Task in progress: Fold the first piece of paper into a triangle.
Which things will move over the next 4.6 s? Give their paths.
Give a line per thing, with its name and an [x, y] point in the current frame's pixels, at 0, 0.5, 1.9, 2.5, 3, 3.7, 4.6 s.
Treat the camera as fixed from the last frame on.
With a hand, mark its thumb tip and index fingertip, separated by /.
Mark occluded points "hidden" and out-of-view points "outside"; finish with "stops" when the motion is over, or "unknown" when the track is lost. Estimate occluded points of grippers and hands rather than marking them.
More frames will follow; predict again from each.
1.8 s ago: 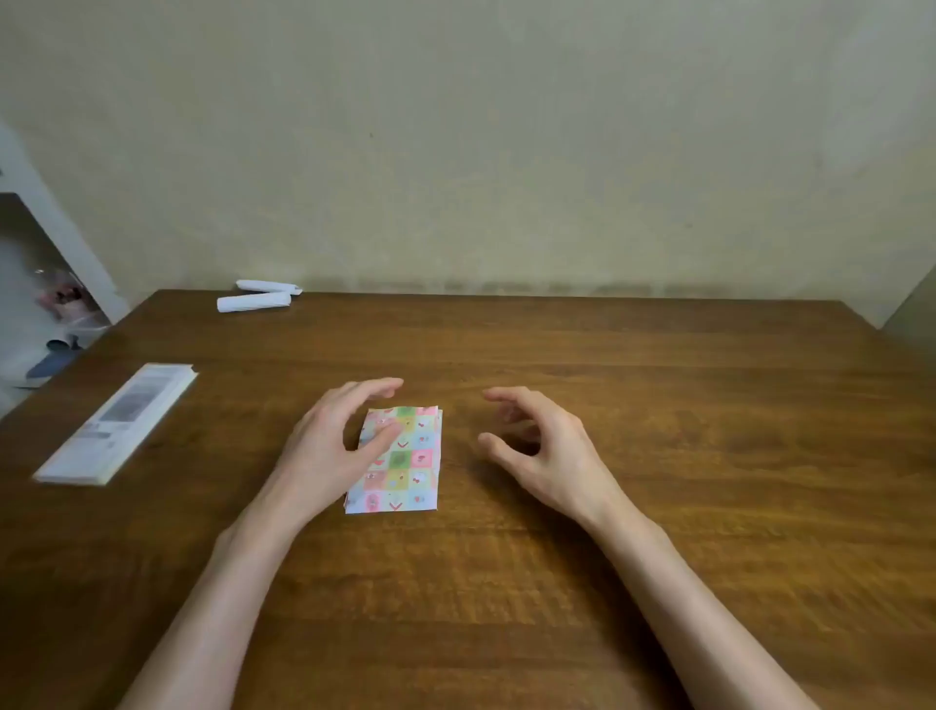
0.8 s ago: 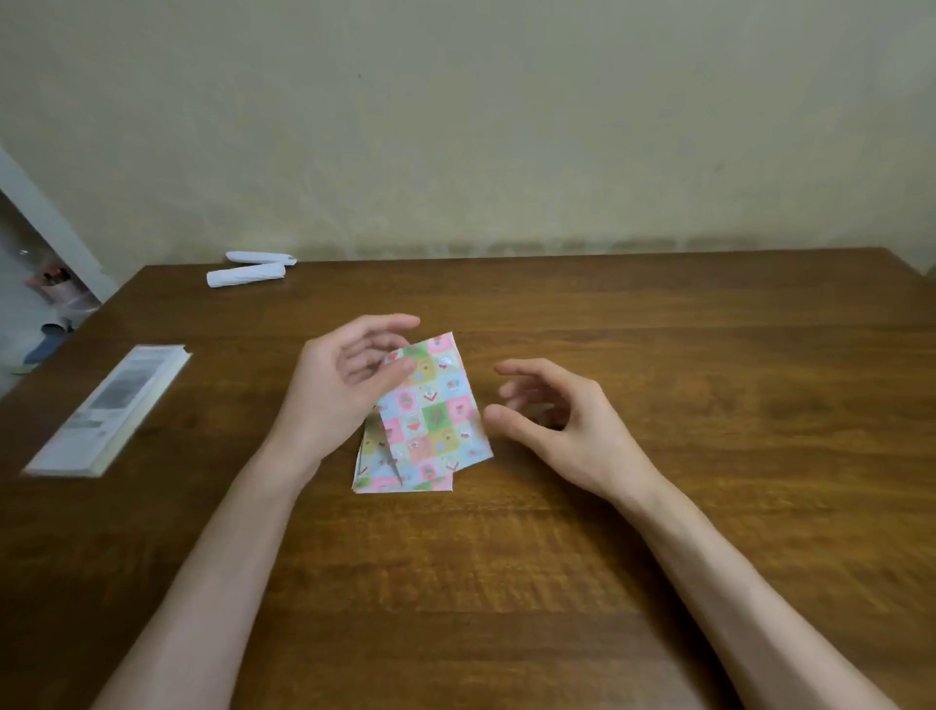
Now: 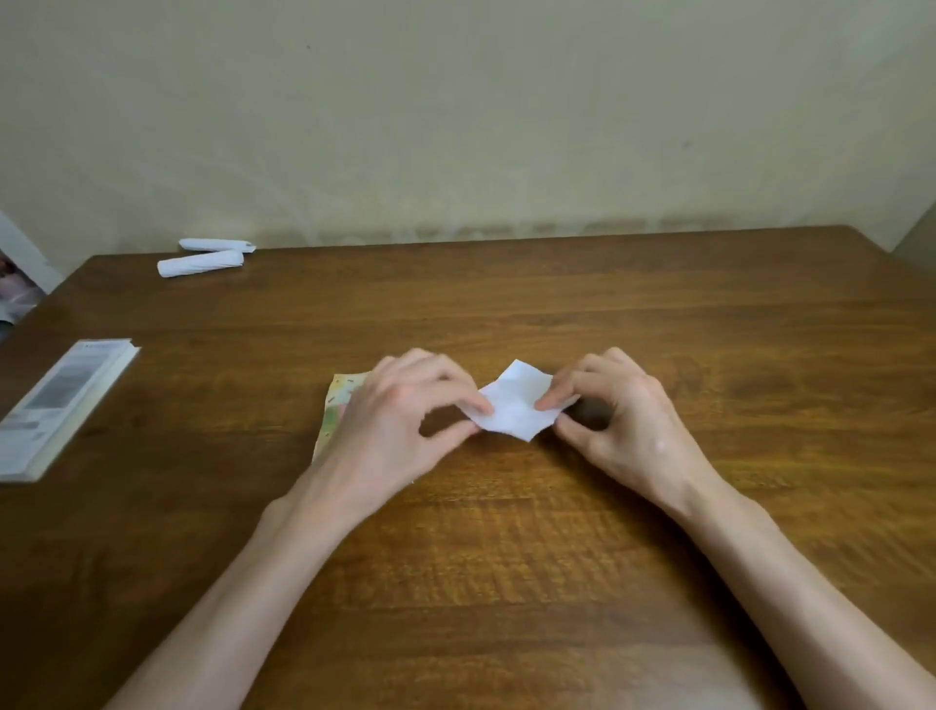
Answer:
pastel patterned paper sheet with white back: [518, 401] [526, 415] [524, 421] stops
left hand: [478, 425]/[488, 408] [483, 454]/[498, 445] [493, 427]/[506, 397] [496, 436]/[510, 419] [497, 434]/[509, 417] [484, 430]/[498, 422] [486, 439]/[498, 427]
right hand: [556, 422]/[545, 410] [545, 467]/[542, 444] [530, 409]/[546, 423] [527, 409]/[540, 409] [528, 409]/[536, 415] stops

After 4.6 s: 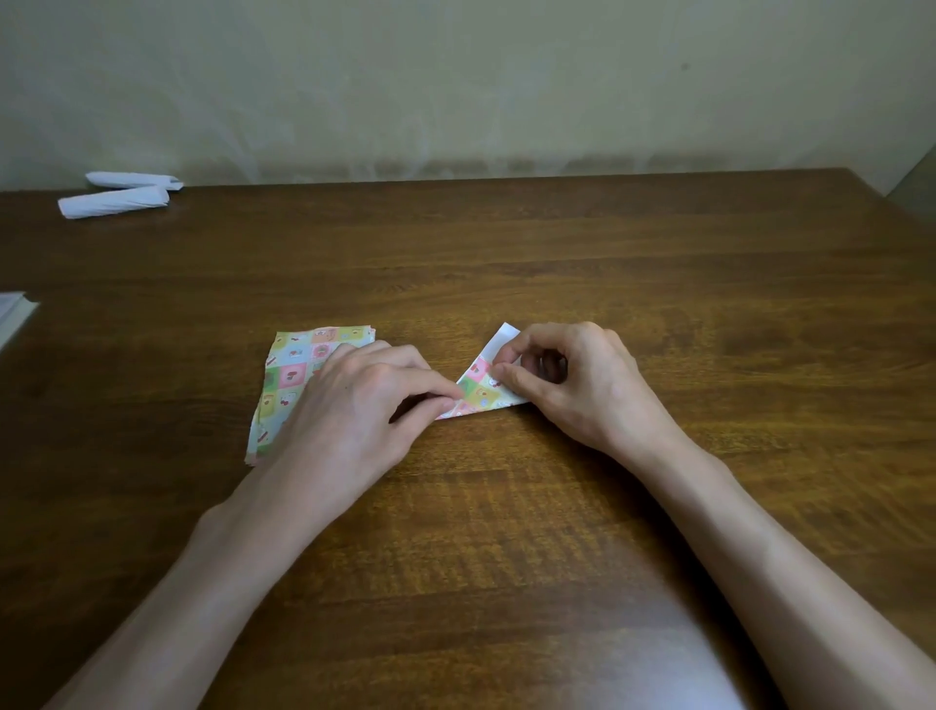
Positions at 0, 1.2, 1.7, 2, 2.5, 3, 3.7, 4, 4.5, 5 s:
left hand: [453, 404]/[467, 390] [443, 403]/[463, 389] [438, 401]/[461, 389] [433, 389]/[463, 385] [449, 404]/[466, 388] [446, 405]/[463, 393] [452, 405]/[462, 395] stops
right hand: [498, 367]/[505, 373] [498, 366]/[505, 373] [495, 365]/[488, 364] [496, 364]/[489, 365] [497, 362]/[483, 362] [498, 361]/[484, 359] [499, 360]/[483, 358] [498, 360]/[482, 359] [461, 397]/[488, 363] [460, 405]/[487, 361]

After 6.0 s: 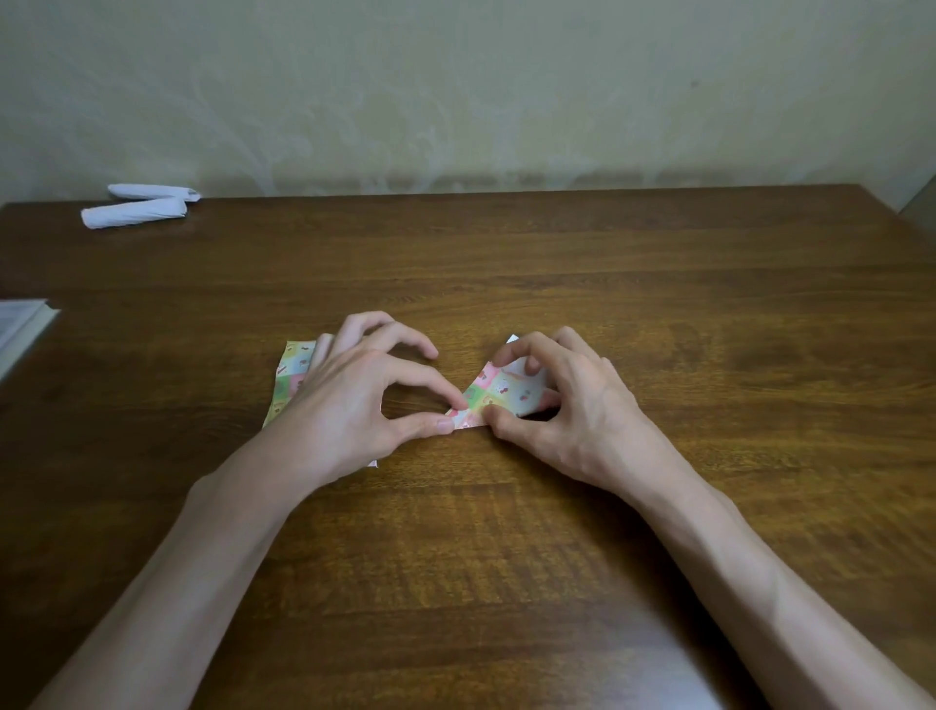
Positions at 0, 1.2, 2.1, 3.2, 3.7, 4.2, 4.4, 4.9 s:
right hand: [484, 419]/[492, 371] [466, 422]/[499, 355] [461, 424]/[498, 356] [528, 411]/[515, 352] [545, 404]/[543, 328] [568, 407]/[547, 331] [575, 407]/[547, 334] [464, 420]/[518, 320]

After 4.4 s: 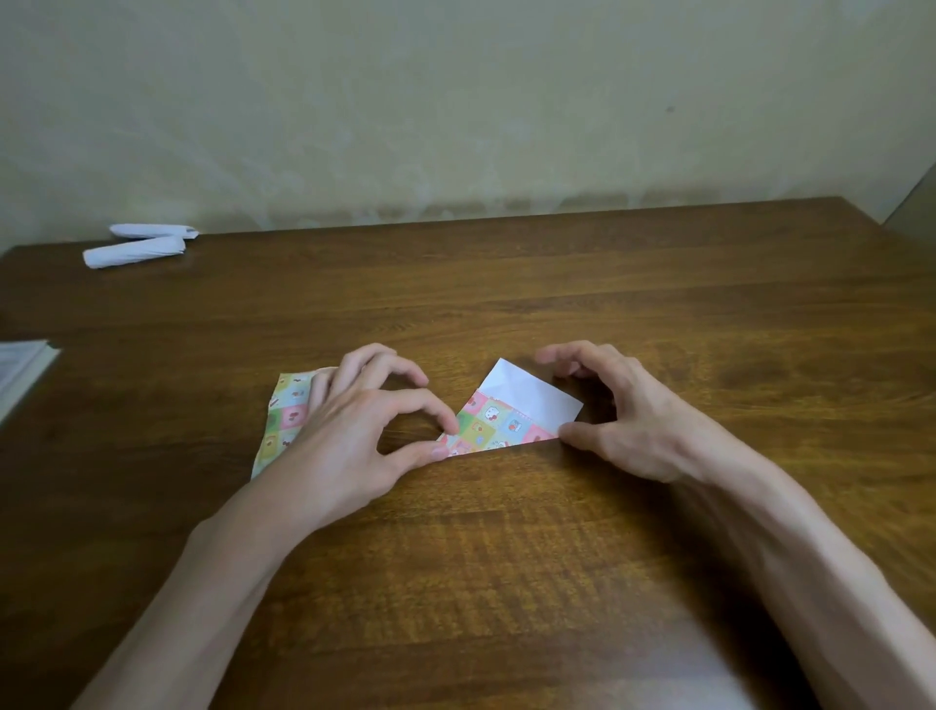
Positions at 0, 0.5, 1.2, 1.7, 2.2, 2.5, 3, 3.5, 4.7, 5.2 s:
pastel patterned paper sheet with white back: [507, 411] [499, 412] [506, 414] [501, 424] [498, 421] [476, 413] [475, 414] [473, 406] stops
left hand: [456, 450]/[462, 431] [458, 451]/[462, 435] [445, 454]/[461, 435] [439, 422]/[464, 402] [469, 438]/[481, 412] [450, 424]/[467, 402] [465, 438]/[468, 397] [470, 453]/[469, 439] [441, 470]/[481, 452] [438, 468]/[475, 456]
right hand: [564, 431]/[533, 359] [451, 449]/[504, 346] [563, 418]/[524, 357] [531, 414]/[519, 375] [550, 417]/[524, 388] [518, 439]/[508, 420] [505, 462]/[496, 451] [483, 430]/[480, 430] [491, 446]/[489, 434] [491, 443]/[491, 434]

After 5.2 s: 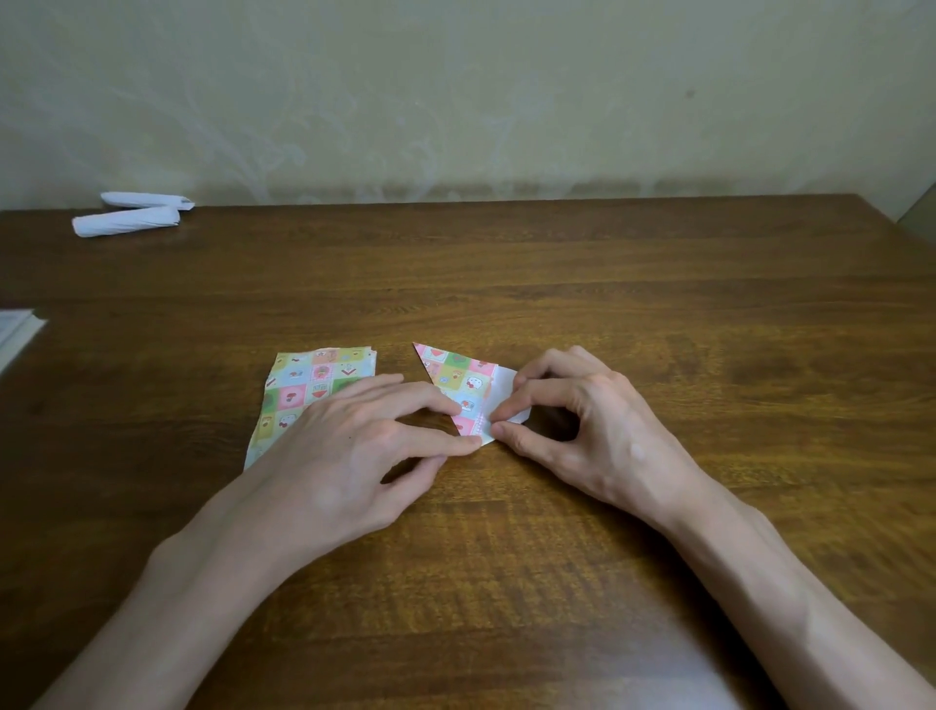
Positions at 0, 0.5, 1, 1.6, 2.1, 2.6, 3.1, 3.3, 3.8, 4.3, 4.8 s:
pastel patterned paper sheet with white back: [475, 392] [474, 392] [475, 391] [476, 392] [476, 392] [479, 394] [479, 394] [492, 410] [493, 418] [488, 410] [515, 444]
left hand: [441, 454]/[479, 444] [419, 463]/[472, 437] [412, 471]/[476, 442] [398, 467]/[473, 447] [381, 486]/[474, 455] [379, 481]/[480, 442] [389, 458]/[484, 441] [413, 451]/[469, 456] [496, 462]/[477, 374] [474, 442]/[468, 352] [495, 479]/[504, 335]
right hand: [497, 431]/[496, 422] [494, 426]/[496, 423] [488, 431]/[496, 417] [483, 437]/[480, 397] [488, 430]/[482, 375] [509, 421]/[490, 366] [525, 416]/[495, 370] [543, 389]/[525, 364] [537, 413]/[504, 380] [514, 430]/[492, 377] [502, 385]/[506, 393]

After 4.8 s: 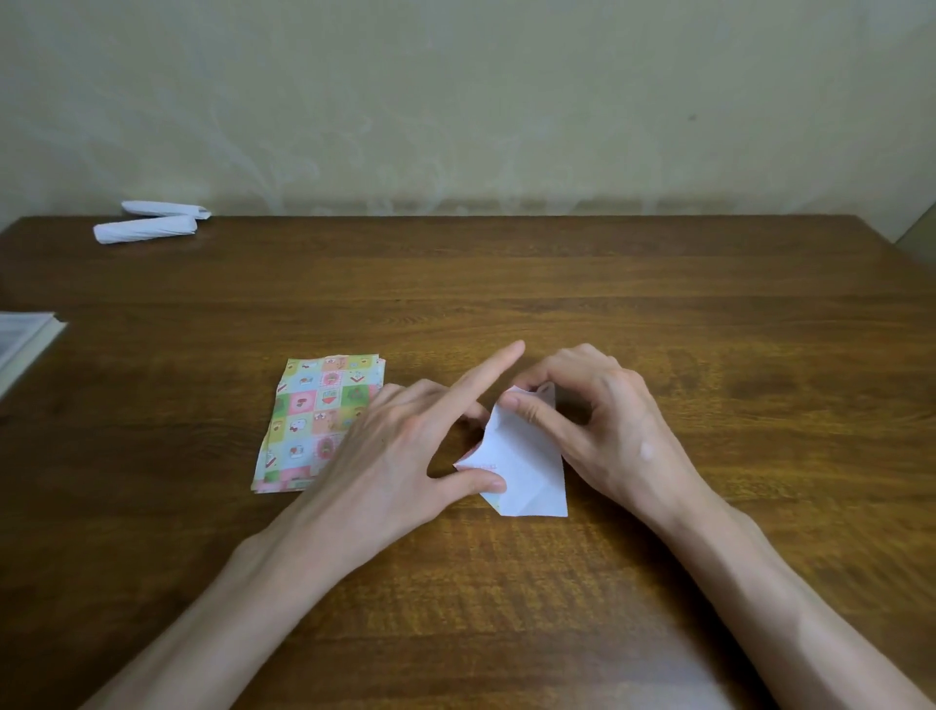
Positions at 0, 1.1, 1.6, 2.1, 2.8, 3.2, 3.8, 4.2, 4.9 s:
pastel patterned paper sheet with white back: [519, 452] [500, 428] [494, 419] [487, 401] stops
left hand: [499, 486]/[511, 347] [485, 455]/[476, 412] [482, 470]/[478, 405] [466, 448]/[468, 443] [466, 413]/[457, 433] [464, 423]/[448, 442] [465, 428]/[449, 439] [461, 437]/[468, 413] [461, 444]/[472, 435]
right hand: [508, 395]/[511, 403] [561, 461]/[508, 426] [522, 496]/[500, 432] [520, 430]/[515, 436] [507, 421]/[527, 428] [503, 421]/[517, 424] [500, 419]/[512, 420] stops

